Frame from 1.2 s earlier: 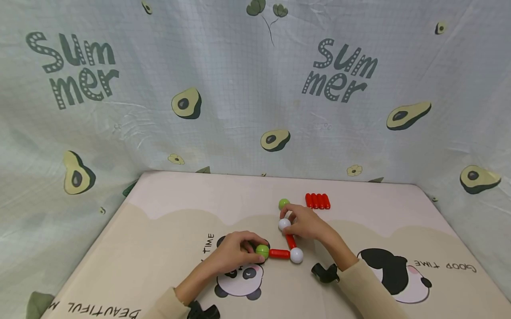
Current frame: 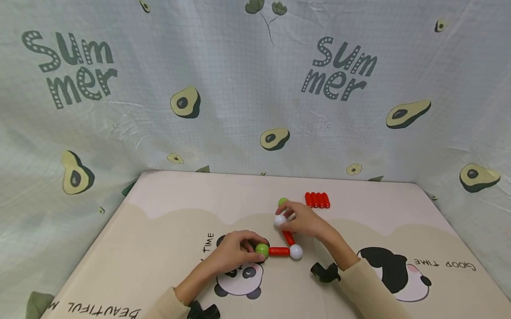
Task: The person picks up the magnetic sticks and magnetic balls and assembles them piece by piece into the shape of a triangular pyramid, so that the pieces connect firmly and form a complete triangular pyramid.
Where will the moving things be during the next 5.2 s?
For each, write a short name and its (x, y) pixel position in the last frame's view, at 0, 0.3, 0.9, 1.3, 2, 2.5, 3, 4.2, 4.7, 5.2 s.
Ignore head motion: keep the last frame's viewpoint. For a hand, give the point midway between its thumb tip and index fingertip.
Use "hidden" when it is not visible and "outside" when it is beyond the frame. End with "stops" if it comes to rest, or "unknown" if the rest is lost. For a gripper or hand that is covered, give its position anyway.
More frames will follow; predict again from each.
right hand: (275, 222) (274, 224) (273, 224) (273, 224) (276, 223) (284, 212) (307, 202) (321, 198) stops

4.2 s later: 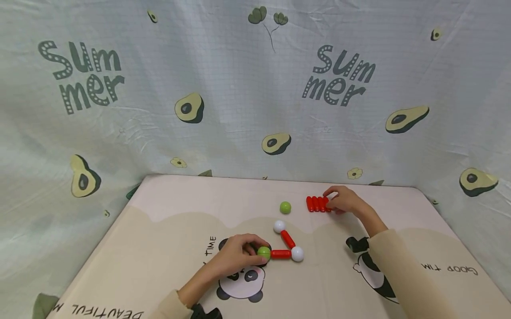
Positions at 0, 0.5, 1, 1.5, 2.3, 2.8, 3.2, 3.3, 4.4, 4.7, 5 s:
red magnetic stick: (327, 205) (328, 204) (330, 204) (323, 209) (302, 217) (292, 222) (291, 224) (291, 225) (286, 228) stops
right hand: (322, 201) (323, 201) (324, 200) (317, 205) (296, 212) (285, 218) (284, 220) (284, 221) (279, 225) stops

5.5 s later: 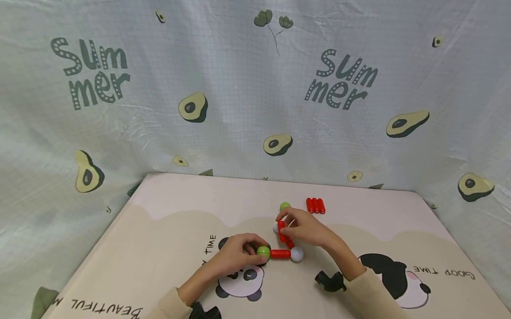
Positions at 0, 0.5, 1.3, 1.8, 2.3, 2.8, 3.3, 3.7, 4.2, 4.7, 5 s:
red magnetic stick: (282, 231) (279, 233) (275, 236) stops
right hand: (276, 227) (274, 228) (271, 230) (270, 232) (270, 231) (277, 222) (304, 199) (315, 193) (315, 197) (316, 200) (317, 201)

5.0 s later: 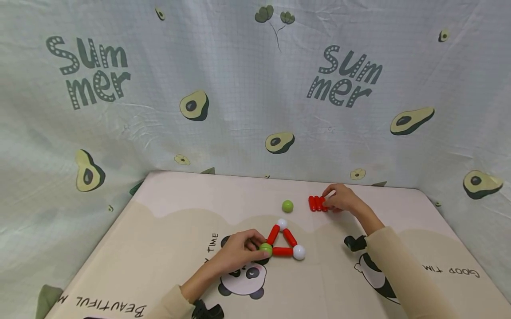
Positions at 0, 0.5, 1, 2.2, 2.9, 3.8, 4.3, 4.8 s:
red magnetic stick: (324, 204) (324, 204) (324, 204) (324, 206) (324, 205) (326, 201) (311, 207) (298, 228)
right hand: (319, 201) (318, 196) (295, 197) (319, 202) (319, 203) (319, 197) (306, 205) (293, 226)

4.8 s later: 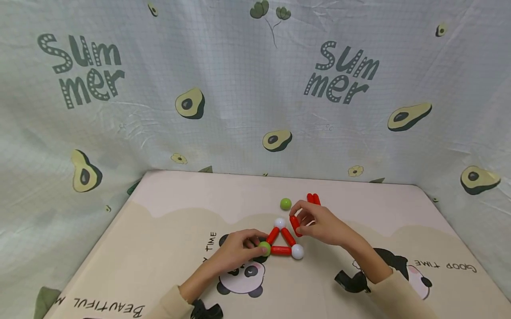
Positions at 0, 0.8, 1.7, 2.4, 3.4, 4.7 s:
red magnetic stick: (296, 225) (292, 239) stops
right hand: (291, 223) (288, 237) (290, 236) (289, 238) (290, 228) (313, 196)

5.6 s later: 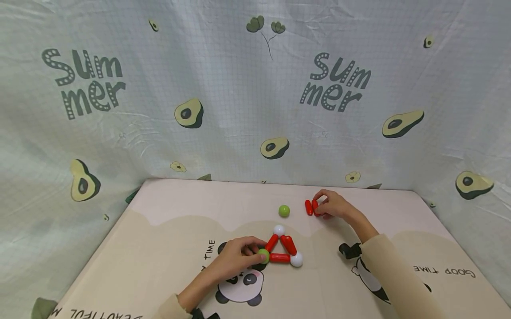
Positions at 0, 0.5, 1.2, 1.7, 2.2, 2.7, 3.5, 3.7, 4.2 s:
red magnetic stick: (316, 208) (318, 209) (316, 204) (307, 206) (299, 212) (291, 221) (285, 229) stops
right hand: (311, 206) (313, 205) (311, 199) (302, 202) (294, 209) (286, 218) (280, 226) stops

